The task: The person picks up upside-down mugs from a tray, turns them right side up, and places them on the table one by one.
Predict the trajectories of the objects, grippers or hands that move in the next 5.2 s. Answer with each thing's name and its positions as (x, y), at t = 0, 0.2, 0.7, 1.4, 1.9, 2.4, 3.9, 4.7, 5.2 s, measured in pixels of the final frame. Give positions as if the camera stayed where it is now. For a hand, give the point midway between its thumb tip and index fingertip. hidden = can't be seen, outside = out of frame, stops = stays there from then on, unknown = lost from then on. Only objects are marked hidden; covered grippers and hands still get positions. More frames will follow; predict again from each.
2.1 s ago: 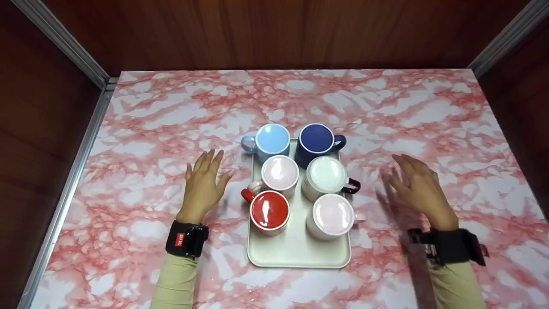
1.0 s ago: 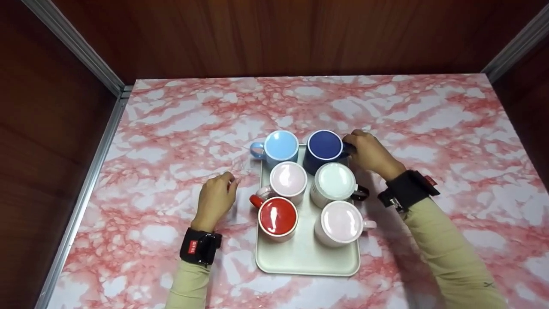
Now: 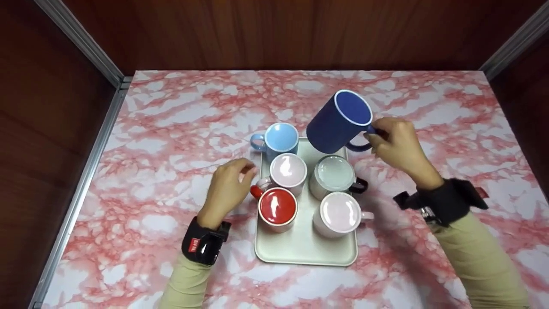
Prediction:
dark blue mug: (340, 122) (332, 125) (327, 135) (309, 134) (232, 107) (228, 125) (235, 123) stops
left hand: (261, 166) (284, 170) (316, 169) (299, 157) (240, 129) (234, 140) (236, 135) (263, 133) (266, 137)
right hand: (371, 133) (358, 146) (341, 162) (324, 169) (389, 147) (386, 159) (381, 170) stops

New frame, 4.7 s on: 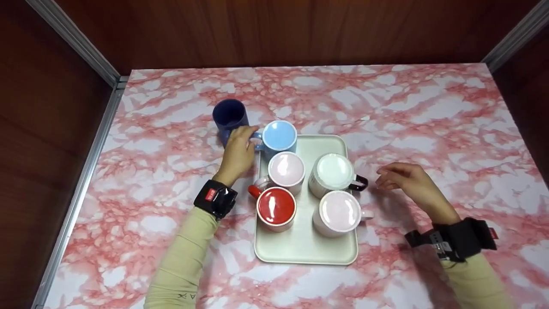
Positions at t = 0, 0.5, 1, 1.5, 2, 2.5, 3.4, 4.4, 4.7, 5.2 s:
light blue mug: (280, 139) (279, 139) (280, 138) (280, 138) (275, 124) (285, 116) (321, 128) (296, 106) (289, 88) (286, 74)
left hand: (261, 132) (264, 136) (264, 146) (262, 148) (258, 136) (270, 136) (311, 156) (285, 146) (265, 149) (257, 156)
right hand: (383, 168) (381, 168) (379, 168) (379, 167) (384, 159) (355, 161) (329, 162) (307, 134) (298, 112) (294, 95)

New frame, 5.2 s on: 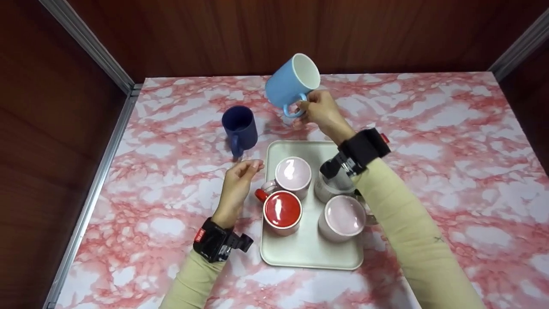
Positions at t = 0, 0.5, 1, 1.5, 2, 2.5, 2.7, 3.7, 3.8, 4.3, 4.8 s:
light blue mug: (293, 82) (285, 87) (276, 103) (272, 113) (270, 117) stops
left hand: (264, 160) (263, 166) (260, 168) (260, 168) (260, 170) (261, 170) (260, 170) (259, 171) (258, 171) (258, 171) (251, 172)
right hand: (300, 102) (293, 105) (288, 114) (284, 121) (279, 126) (279, 134) (278, 130) (306, 110) (314, 109) (350, 125) (368, 149)

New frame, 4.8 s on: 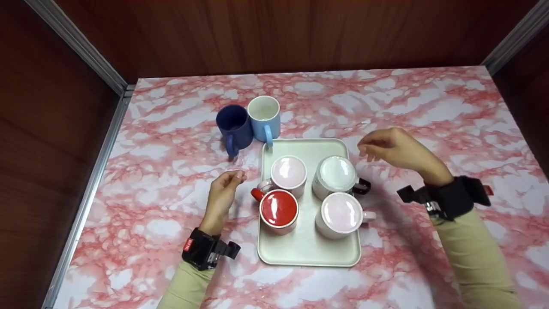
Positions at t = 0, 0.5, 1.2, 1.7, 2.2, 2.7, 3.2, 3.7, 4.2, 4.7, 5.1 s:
white ribbed mug with black handle: (335, 178) (335, 178) (335, 178) (332, 181) (332, 180) (333, 172) (343, 149) (341, 151) hidden (320, 165) (320, 161)
left hand: (247, 171) (234, 175) (227, 179) (231, 180) (240, 179) (249, 177) (260, 174) (298, 174) (329, 180) (332, 176) (329, 173)
right hand: (364, 146) (368, 170) (361, 186) (359, 184) (361, 184) (366, 178) (371, 165) (366, 170) (355, 172) (347, 177) (344, 175)

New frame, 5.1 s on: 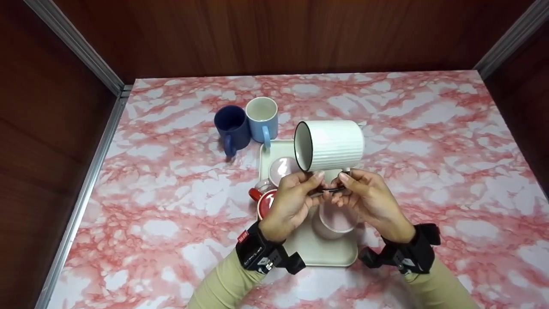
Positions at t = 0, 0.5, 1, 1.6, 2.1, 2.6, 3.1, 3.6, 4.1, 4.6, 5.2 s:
white ribbed mug with black handle: (329, 146) (330, 138) (323, 113) (310, 105) (305, 103) (304, 107) (299, 113) stops
left hand: (327, 173) (329, 163) (330, 138) (325, 124) (321, 121) (314, 126) (306, 127) (302, 126) (307, 125) (309, 113) (317, 118)
right hand: (342, 175) (342, 174) (354, 176) (365, 179) (374, 181) (381, 179) (383, 176) (387, 177) stops

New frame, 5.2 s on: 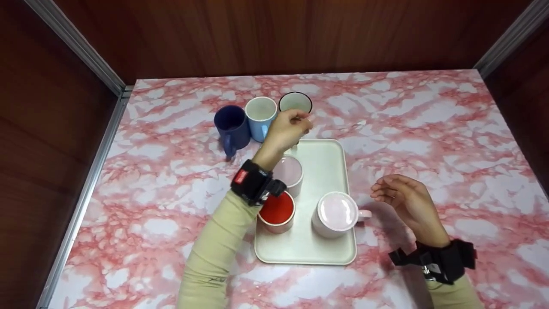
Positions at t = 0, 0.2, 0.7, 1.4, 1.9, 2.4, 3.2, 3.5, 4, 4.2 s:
pale pink mug: (288, 174) (288, 174) (288, 174) (288, 174) (286, 172) (285, 172) (289, 165) (292, 164) (288, 155) (294, 155)
left hand: (315, 118) (306, 122) (275, 145) (270, 178) (271, 178) (271, 180) (276, 169) (277, 167) (276, 159) (280, 158)
right hand: (388, 177) (389, 177) (391, 181) (384, 186) (383, 191) (399, 191) (411, 196) (409, 197) (401, 191) (388, 193)

